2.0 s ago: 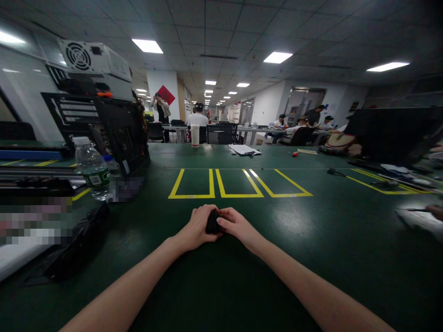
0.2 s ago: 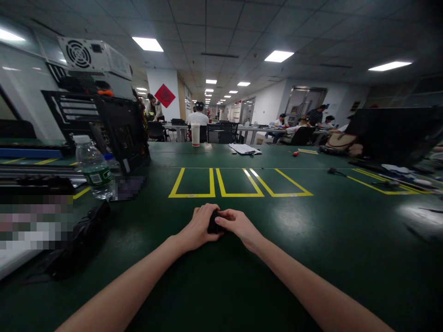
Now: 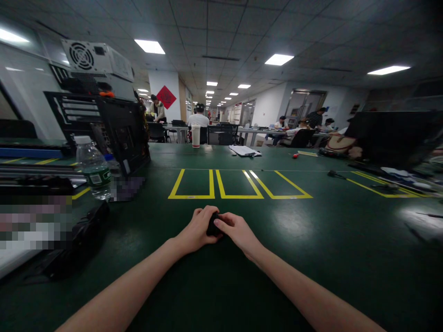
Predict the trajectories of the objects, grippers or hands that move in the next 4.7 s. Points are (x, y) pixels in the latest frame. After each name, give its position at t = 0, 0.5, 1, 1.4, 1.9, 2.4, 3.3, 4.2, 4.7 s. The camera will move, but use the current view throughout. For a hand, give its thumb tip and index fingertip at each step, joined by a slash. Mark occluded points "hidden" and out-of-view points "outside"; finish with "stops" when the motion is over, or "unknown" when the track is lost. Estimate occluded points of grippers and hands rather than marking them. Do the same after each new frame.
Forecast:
right hand: (217, 221)/(214, 219) (218, 225)/(217, 219) (218, 220)/(217, 220) (219, 220)/(217, 220) (219, 222)/(218, 220) (218, 225)/(217, 220) (219, 219)/(218, 220) (217, 230)/(219, 220) (218, 222)/(217, 220)

